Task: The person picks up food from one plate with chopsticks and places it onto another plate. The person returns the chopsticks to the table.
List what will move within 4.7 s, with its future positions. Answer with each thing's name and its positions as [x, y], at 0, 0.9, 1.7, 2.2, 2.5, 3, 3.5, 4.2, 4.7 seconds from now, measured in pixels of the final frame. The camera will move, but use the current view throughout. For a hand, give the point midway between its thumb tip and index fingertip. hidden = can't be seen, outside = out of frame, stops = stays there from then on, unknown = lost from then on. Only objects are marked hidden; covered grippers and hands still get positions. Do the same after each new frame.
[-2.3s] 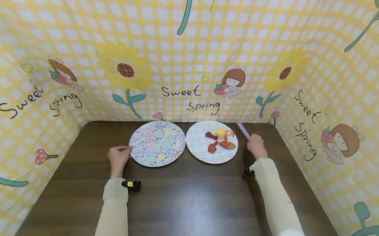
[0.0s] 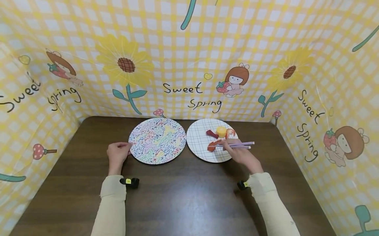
pair of lilac chopsticks: [233, 145] [226, 154] [227, 155] [224, 153] [223, 152] [219, 151] [213, 147] [202, 144] [196, 143]
orange-brown chicken drumstick: [212, 146] [211, 145] [208, 143] [205, 140] [204, 139] [201, 138] [195, 137] [186, 137] [180, 139]
right hand: [214, 146] [210, 151] [208, 149] [205, 146] [204, 145] [201, 146] [196, 145] [187, 144] [181, 145]

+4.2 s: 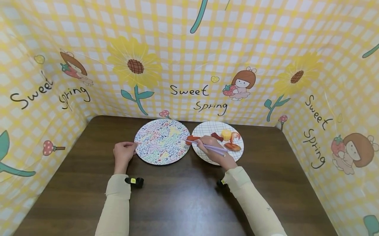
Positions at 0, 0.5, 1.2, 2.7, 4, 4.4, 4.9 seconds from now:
pair of lilac chopsticks: [207, 146] [201, 145] [195, 143] [234, 141] [229, 139] stops
orange-brown chicken drumstick: [191, 139] [185, 141] [177, 143] stops
right hand: [192, 145] [186, 146] [181, 144] [215, 137] stops

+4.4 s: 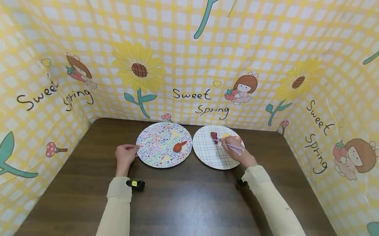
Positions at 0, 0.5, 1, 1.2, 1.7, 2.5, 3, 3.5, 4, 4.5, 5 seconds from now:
pair of lilac chopsticks: [227, 145] [228, 143] [227, 139] [225, 141] [221, 145] [222, 146] [221, 147] [216, 147] [210, 145] [203, 144] [198, 145]
dark red meat piece: [214, 137] [212, 138] [213, 137] [212, 136] [211, 134] [209, 132] [207, 133] [201, 133] [196, 132] [188, 132] [184, 134]
right hand: [218, 144] [215, 142] [212, 138] [213, 141] [209, 141] [207, 139] [205, 139] [201, 139] [194, 136] [187, 136] [183, 138]

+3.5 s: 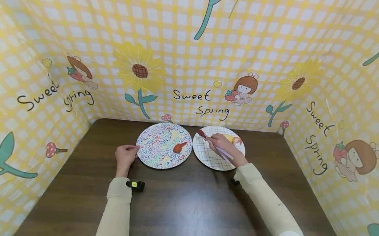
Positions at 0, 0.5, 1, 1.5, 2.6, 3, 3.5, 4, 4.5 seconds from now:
pair of lilac chopsticks: [216, 148] [210, 146] [203, 145] [198, 146] [197, 147] [199, 146] [200, 146] [214, 148] [235, 149]
dark red meat piece: [201, 134] [196, 133] [189, 133] [184, 135] [183, 138] stops
right hand: [201, 139] [194, 137] [187, 137] [183, 139] [184, 142] [185, 144] [184, 143] [197, 143] [218, 144]

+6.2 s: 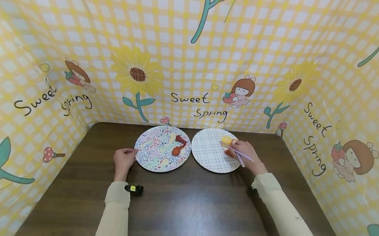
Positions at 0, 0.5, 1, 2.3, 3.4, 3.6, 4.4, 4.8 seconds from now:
pair of lilac chopsticks: [236, 153] [236, 154] [236, 154] [235, 153] [226, 154] [223, 154] [209, 160] [201, 163]
yellow corn piece: [226, 142] [227, 142] [226, 141] [223, 139] [212, 136] [208, 137] [191, 143] [182, 147]
right hand: [222, 148] [224, 149] [224, 150] [222, 150] [212, 147] [209, 147] [193, 153] [186, 157]

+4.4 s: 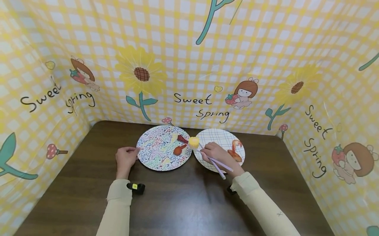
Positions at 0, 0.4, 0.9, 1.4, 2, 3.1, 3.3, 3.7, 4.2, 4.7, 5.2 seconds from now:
pair of lilac chopsticks: [211, 160] [203, 163] [194, 166] [189, 168] [188, 168] [189, 168] [193, 169] [211, 168] [235, 164] [253, 161] [260, 157]
yellow corn piece: [194, 142] [184, 146] [177, 150] [172, 156] stops
right hand: [195, 153] [188, 156] [179, 160] [174, 164] [173, 164] [172, 164] [177, 164] [192, 161] [218, 160] [234, 156] [241, 154]

